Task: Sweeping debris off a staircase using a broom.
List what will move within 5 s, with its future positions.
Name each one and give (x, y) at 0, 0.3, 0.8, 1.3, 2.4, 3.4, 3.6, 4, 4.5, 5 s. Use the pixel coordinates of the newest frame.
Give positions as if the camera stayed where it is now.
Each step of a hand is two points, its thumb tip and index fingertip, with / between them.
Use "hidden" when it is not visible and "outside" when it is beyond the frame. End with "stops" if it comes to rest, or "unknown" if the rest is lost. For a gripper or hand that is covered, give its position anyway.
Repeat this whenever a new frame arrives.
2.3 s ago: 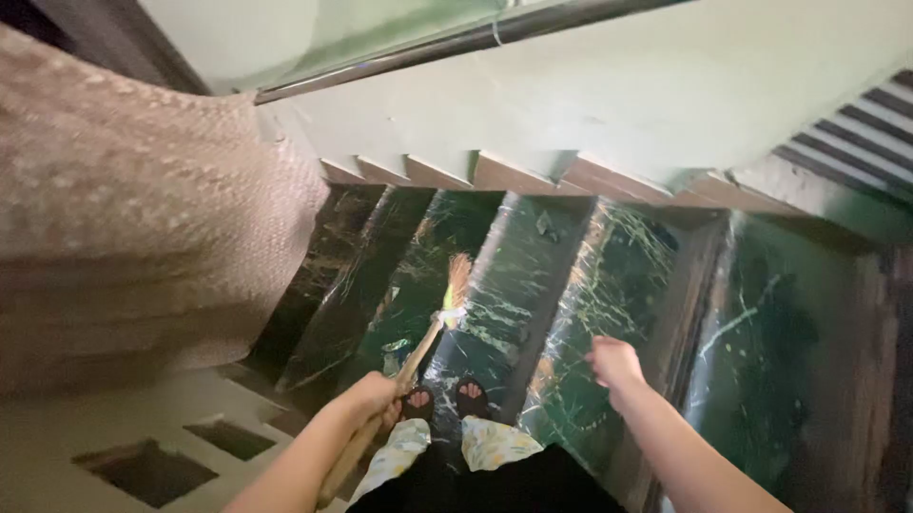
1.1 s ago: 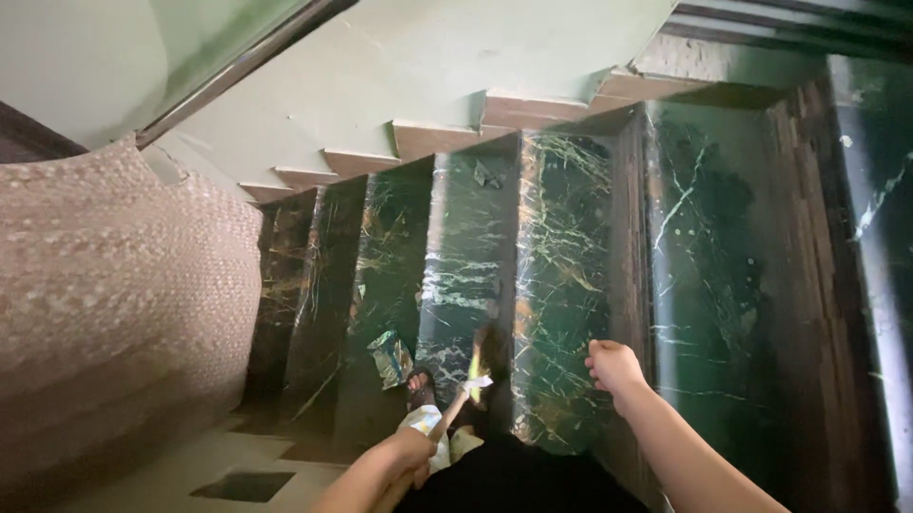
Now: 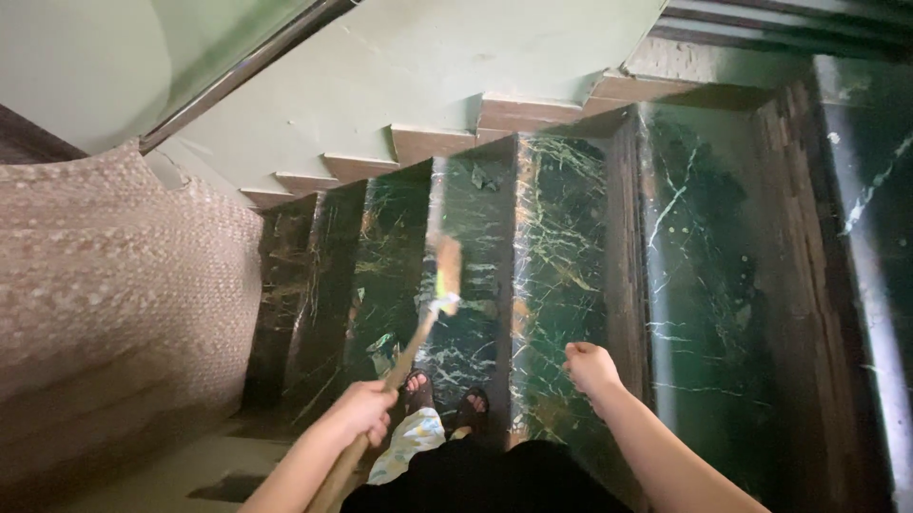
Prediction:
straw broom with wooden handle: (415, 342) (471, 374) (401, 340) (415, 310) (431, 259) (429, 258) (411, 252) (436, 233) (480, 218) (468, 218)
left hand: (394, 393)/(403, 383) (452, 424)/(452, 428) (401, 380)/(405, 388) (405, 356)/(412, 350) (436, 296)/(439, 301) (437, 293)/(442, 307) (423, 286)/(426, 292) (448, 275)/(450, 281) (480, 258)/(486, 263) (468, 241)/(468, 250)
right hand: (568, 346)/(566, 349) (576, 349)/(572, 356) (590, 347)/(587, 351) (563, 332)/(560, 337) (579, 266)/(579, 270) (608, 260)/(609, 266) (590, 248)/(591, 252) (571, 243)/(573, 247) (568, 247)/(570, 254) (570, 214)/(574, 219)

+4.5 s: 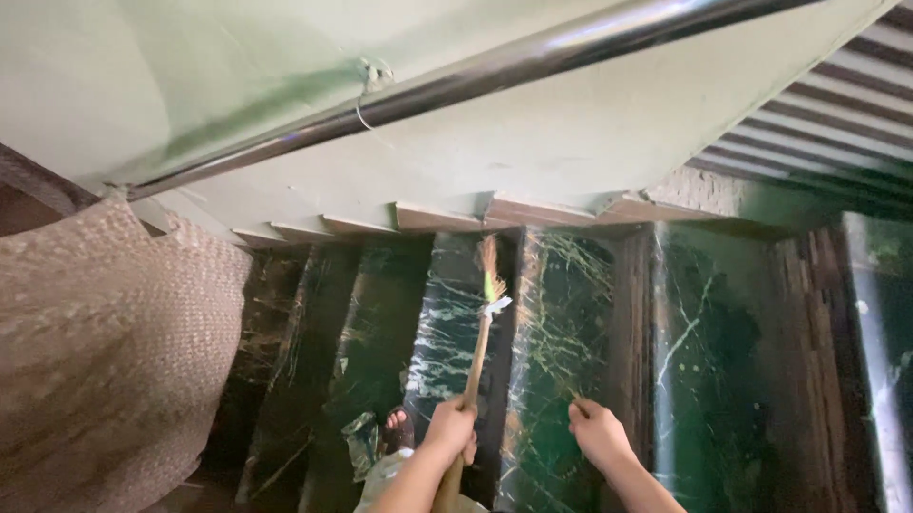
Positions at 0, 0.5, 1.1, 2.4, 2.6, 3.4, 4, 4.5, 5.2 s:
straw broom with wooden handle: (478, 356) (464, 347) (422, 338) (500, 337) (496, 331) (499, 328) (492, 324) (497, 328) (506, 328)
small dark crumpled scrap: hidden hidden (441, 242) (370, 293) stops
left hand: (474, 406)/(480, 410) (462, 374)/(461, 385) (430, 383)/(432, 385) (454, 364)/(436, 360) (429, 362)/(412, 358) (395, 341)/(382, 333) (391, 338)/(377, 330) (389, 328)/(376, 315) (374, 320)/(362, 303)
right hand: (572, 409)/(572, 409) (577, 377)/(581, 376) (539, 368)/(543, 365) (504, 393)/(504, 401) (520, 407)/(518, 404) (522, 399)/(515, 395) (530, 406)/(526, 395) (512, 395)/(515, 397) (526, 414)/(523, 408)

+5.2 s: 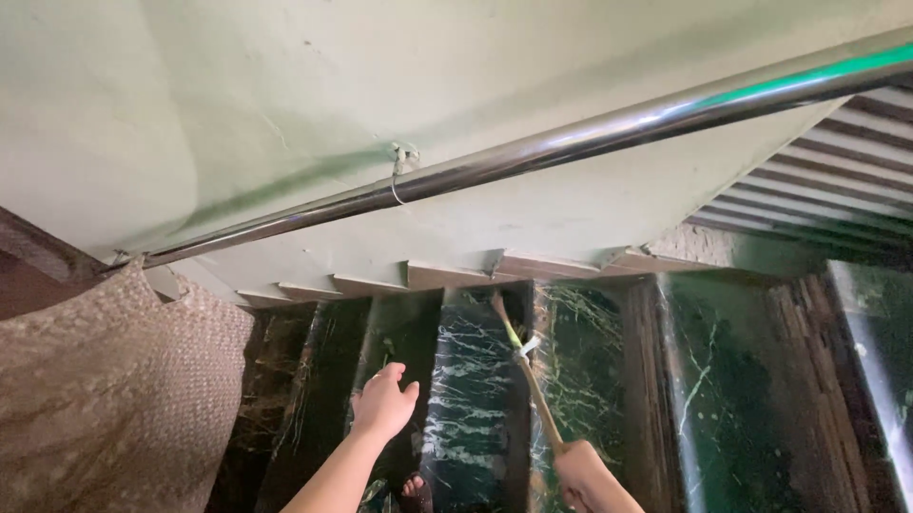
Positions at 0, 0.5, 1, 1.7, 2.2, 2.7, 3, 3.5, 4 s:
straw broom with wooden handle: (532, 385) (441, 373) (532, 358) (550, 361) (477, 352) (515, 371) (513, 391) (472, 391) (489, 403)
left hand: (416, 385)/(401, 367) (404, 387)/(389, 370) (412, 380)/(397, 363) (406, 388)/(390, 372) (427, 400)/(411, 382) (403, 399)/(389, 383) (393, 404)/(378, 388) (396, 405)/(380, 389) (388, 418)/(372, 402)
right hand: (561, 474)/(556, 467) (499, 447)/(488, 437) (580, 444)/(574, 436) (603, 457)/(598, 442) (538, 462)/(532, 423) (576, 465)/(566, 446) (548, 459)/(551, 464) (527, 456)/(524, 461) (524, 467)/(534, 479)

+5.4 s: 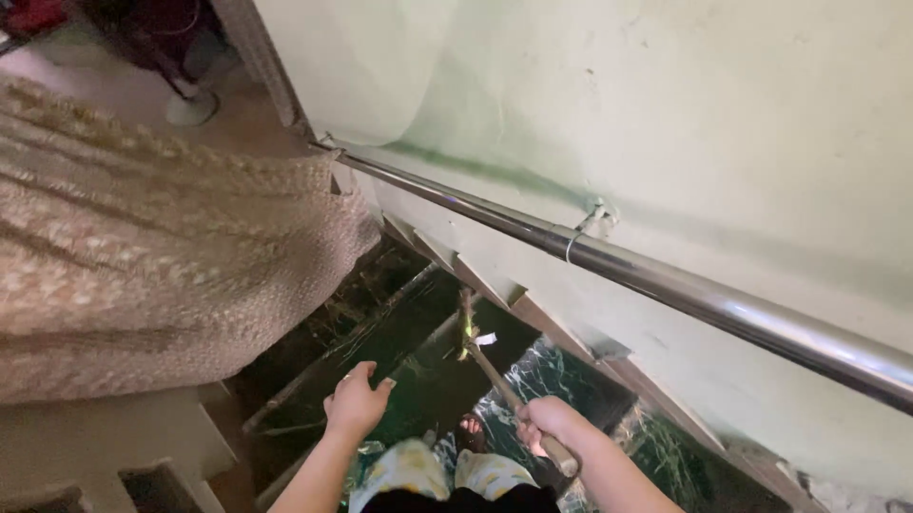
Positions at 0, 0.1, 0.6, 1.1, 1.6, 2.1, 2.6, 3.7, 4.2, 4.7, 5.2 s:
straw broom with wooden handle: (494, 376) (495, 368) (483, 337) (442, 333) (413, 345) (421, 335) (419, 326) (416, 402) (405, 385) (408, 372) (440, 381)
left hand: (388, 384)/(370, 366) (383, 386)/(365, 369) (366, 361)/(349, 349) (330, 340)/(320, 329) (289, 353)/(281, 340) (307, 321)/(300, 308) (334, 311)/(328, 296) (303, 333)/(306, 312) (310, 320)/(314, 302) (336, 316)/(341, 298) (337, 318)/(343, 300)
right hand: (519, 413)/(522, 415) (522, 406)/(525, 408) (510, 367)/(514, 377) (466, 359)/(471, 368) (434, 372)/(435, 385) (440, 369)/(439, 375) (442, 359)/(438, 368) (405, 450)/(399, 458) (394, 431)/(391, 437) (396, 430)/(392, 429) (417, 423)/(418, 430)

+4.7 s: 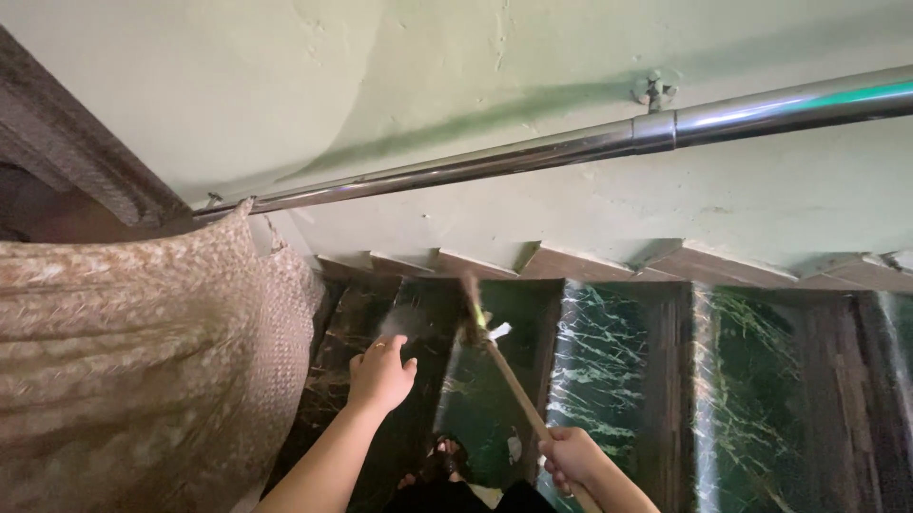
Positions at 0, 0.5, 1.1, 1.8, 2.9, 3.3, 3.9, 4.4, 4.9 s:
straw broom with wooden handle: (509, 376) (527, 371) (537, 360) (541, 356) (550, 348) (492, 337) (547, 363) (532, 421) (445, 421)
left hand: (412, 359)/(401, 337) (417, 359)/(406, 336) (438, 350)/(427, 329) (434, 349)/(423, 329) (429, 347)/(419, 328) (403, 366)/(390, 346) (434, 363)/(426, 342) (432, 379)/(423, 358) (417, 380)/(409, 357)
right hand: (542, 444)/(534, 446) (535, 427)/(539, 433) (551, 425)/(552, 436) (572, 429)/(565, 430) (560, 395)/(565, 392) (518, 376)/(520, 373) (571, 420)/(572, 418) (567, 487)/(567, 497) (491, 497)/(488, 501)

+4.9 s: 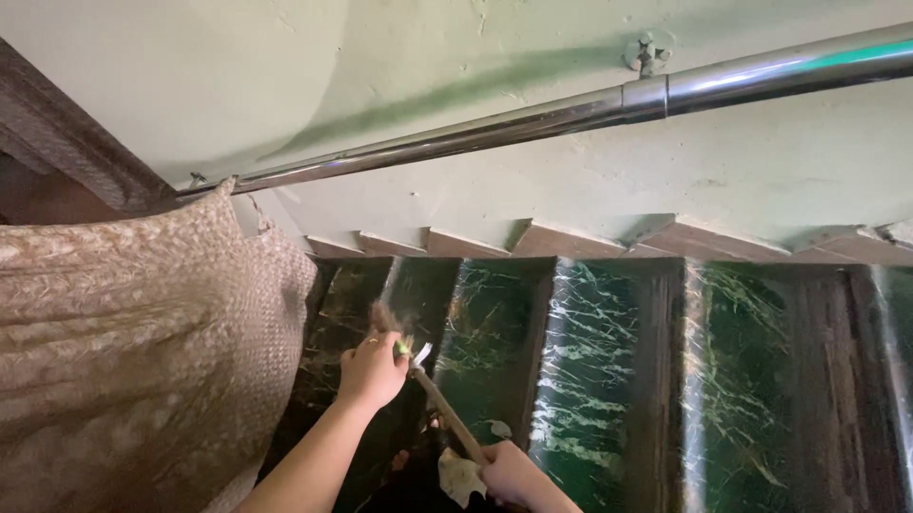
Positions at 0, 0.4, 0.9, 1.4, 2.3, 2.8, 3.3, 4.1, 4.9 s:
straw broom with wooden handle: (435, 398) (519, 357) (441, 381) (499, 365) (564, 322) (621, 291) (653, 282) (586, 295) (584, 367)
left hand: (404, 358)/(396, 335) (390, 362)/(381, 343) (378, 370)/(368, 350) (374, 381)/(363, 360) (478, 297)/(470, 279) (562, 267)/(558, 246) (630, 241)/(635, 226) (639, 307)/(642, 311) (646, 293)/(652, 295)
right hand: (481, 471)/(478, 475) (535, 425)/(536, 432) (477, 437)/(478, 438) (526, 427)/(525, 428) (592, 333)/(589, 343) (650, 308)/(643, 315) (687, 299)/(681, 308) (587, 312)/(584, 313) (562, 422)/(558, 430)

